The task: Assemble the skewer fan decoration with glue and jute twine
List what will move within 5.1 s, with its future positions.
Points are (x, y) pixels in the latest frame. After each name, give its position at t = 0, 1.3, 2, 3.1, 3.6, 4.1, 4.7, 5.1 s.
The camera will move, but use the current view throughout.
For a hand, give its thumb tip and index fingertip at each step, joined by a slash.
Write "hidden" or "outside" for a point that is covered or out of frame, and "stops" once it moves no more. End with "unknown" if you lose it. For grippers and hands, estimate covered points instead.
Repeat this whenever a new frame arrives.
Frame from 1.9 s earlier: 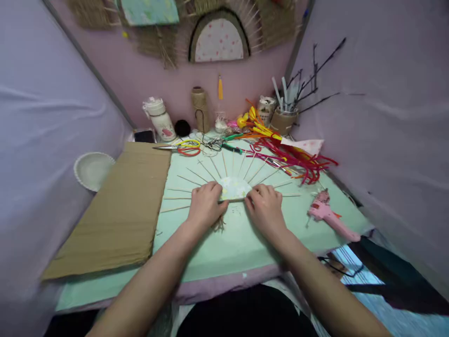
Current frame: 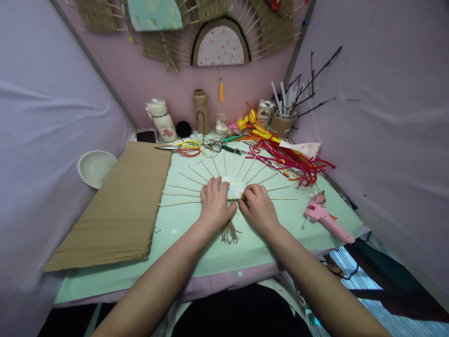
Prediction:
semicircular skewer fan with jute tassel: (232, 188) (230, 187) (213, 116) (211, 105) (195, 97) (191, 95) (201, 76) (220, 66)
left hand: (231, 201)/(230, 185) (226, 198)/(222, 182) (206, 137)/(191, 106) (204, 123)/(195, 102) (190, 115)/(177, 96) (185, 117)/(173, 93) (191, 103)/(181, 78) (179, 91)/(178, 93)
right hand: (242, 198)/(241, 199) (239, 195)/(242, 185) (228, 145)/(233, 139) (219, 114)/(235, 98) (198, 106)/(214, 80) (192, 110)/(216, 81) (206, 99)/(236, 73) (229, 87)/(261, 64)

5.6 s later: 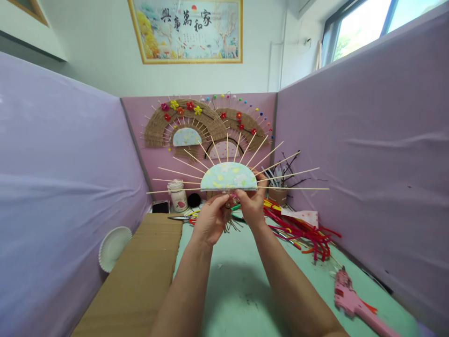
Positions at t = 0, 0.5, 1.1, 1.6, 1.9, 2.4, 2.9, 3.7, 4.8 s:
semicircular skewer fan with jute tassel: (229, 177) (224, 178) (222, 180) (220, 179) (221, 179) (220, 180) (220, 179) (214, 185) (206, 190)
left hand: (231, 194)/(231, 196) (226, 192)/(224, 196) (227, 193)/(223, 191) (226, 193)/(224, 194) (231, 198)/(229, 200) (225, 193)/(222, 195) (224, 190)/(220, 191) (219, 197)/(198, 175) (211, 196)/(193, 179)
right hand: (236, 188)/(253, 174) (230, 189)/(249, 176) (232, 191)/(246, 177) (230, 191)/(245, 177) (232, 192)/(246, 178) (230, 192)/(246, 179) (230, 192)/(246, 179) (226, 196)/(239, 180) (219, 194)/(229, 183)

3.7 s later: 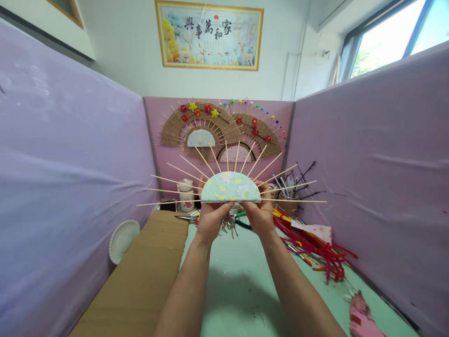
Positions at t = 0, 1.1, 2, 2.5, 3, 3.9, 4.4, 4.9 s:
semicircular skewer fan with jute tassel: (230, 187) (222, 192) (221, 188) (221, 189) (220, 188) (241, 193) stops
pink hot glue gun: (364, 320) (364, 320) (369, 322) (372, 322) (376, 330) (311, 229) (305, 226) (304, 226)
left hand: (236, 200)/(215, 177) (227, 198)/(208, 180) (224, 191)/(210, 183) (229, 191)/(217, 185) (228, 190)/(215, 184) (247, 199)/(227, 182) (252, 201)/(230, 182) (253, 201)/(230, 182)
right hand: (243, 200)/(255, 186) (236, 197)/(245, 187) (265, 236)/(265, 227) (370, 323)/(368, 313) outside (310, 237)/(286, 240) (303, 234)/(282, 241) (302, 234)/(283, 243)

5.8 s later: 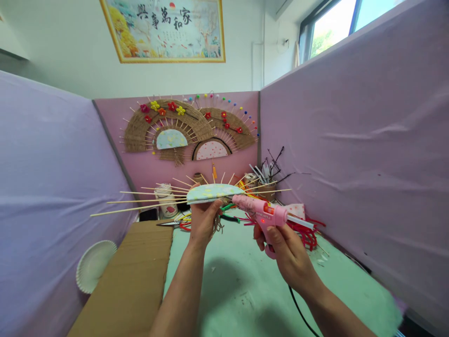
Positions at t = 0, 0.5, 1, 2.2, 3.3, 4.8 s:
semicircular skewer fan with jute tassel: (215, 192) (214, 192) (209, 192) (203, 192) (197, 194) (197, 192)
pink hot glue gun: (266, 214) (267, 214) (272, 220) (289, 320) stops
left hand: (222, 197)/(200, 182) (221, 198)/(199, 182) (215, 195)/(195, 185) (214, 203)/(188, 180) (204, 199)/(175, 182) (211, 206)/(189, 176)
right hand: (266, 224)/(257, 236) (267, 223)/(258, 236) (271, 231)/(266, 222) (231, 222)/(217, 202) (218, 211)/(213, 203) (213, 203)/(219, 209)

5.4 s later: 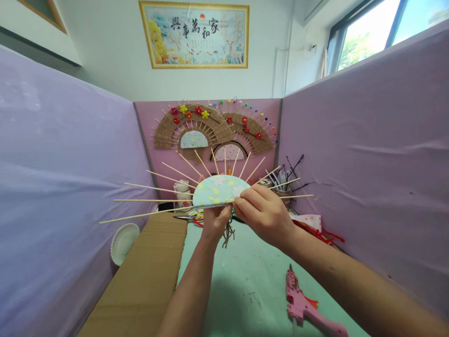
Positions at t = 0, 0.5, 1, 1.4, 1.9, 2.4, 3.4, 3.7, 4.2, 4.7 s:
left hand: (232, 201)/(224, 183) (234, 200)/(223, 180) (225, 193)/(208, 178) (227, 193)/(207, 177) (223, 191)/(202, 181) (229, 192)/(210, 179) (216, 193)/(210, 178) (217, 194)/(211, 179) (222, 195)/(212, 182) (214, 189)/(213, 183)
right hand: (235, 205)/(237, 210) (242, 203)/(235, 202) (252, 207)/(242, 199) (246, 208)/(241, 196) (244, 208)/(243, 190) (240, 204)/(240, 188) (240, 215)/(235, 201) (237, 212)/(233, 198) (236, 211)/(233, 196) (248, 212)/(249, 191)

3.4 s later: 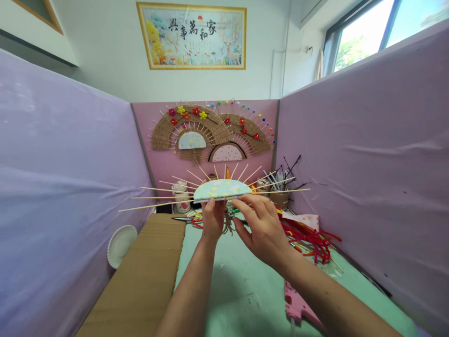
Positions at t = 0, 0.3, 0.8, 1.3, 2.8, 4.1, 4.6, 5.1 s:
semicircular skewer fan with jute tassel: (222, 190) (223, 190) (225, 191) (222, 188) (229, 192) (232, 213) (232, 244) (228, 259)
left hand: (213, 194)/(208, 180) (214, 195)/(208, 180) (220, 196)/(209, 183) (211, 190)/(210, 184) (223, 191)/(223, 187) (223, 214)/(228, 211) (214, 255)/(229, 249) (227, 285)/(234, 283)
right hand: (237, 216)/(233, 202) (234, 213)/(230, 199) (234, 212)/(231, 197) (245, 213)/(246, 192) (244, 192)/(241, 190) (250, 218)/(245, 212) (253, 250)/(245, 245) (248, 264)/(243, 259)

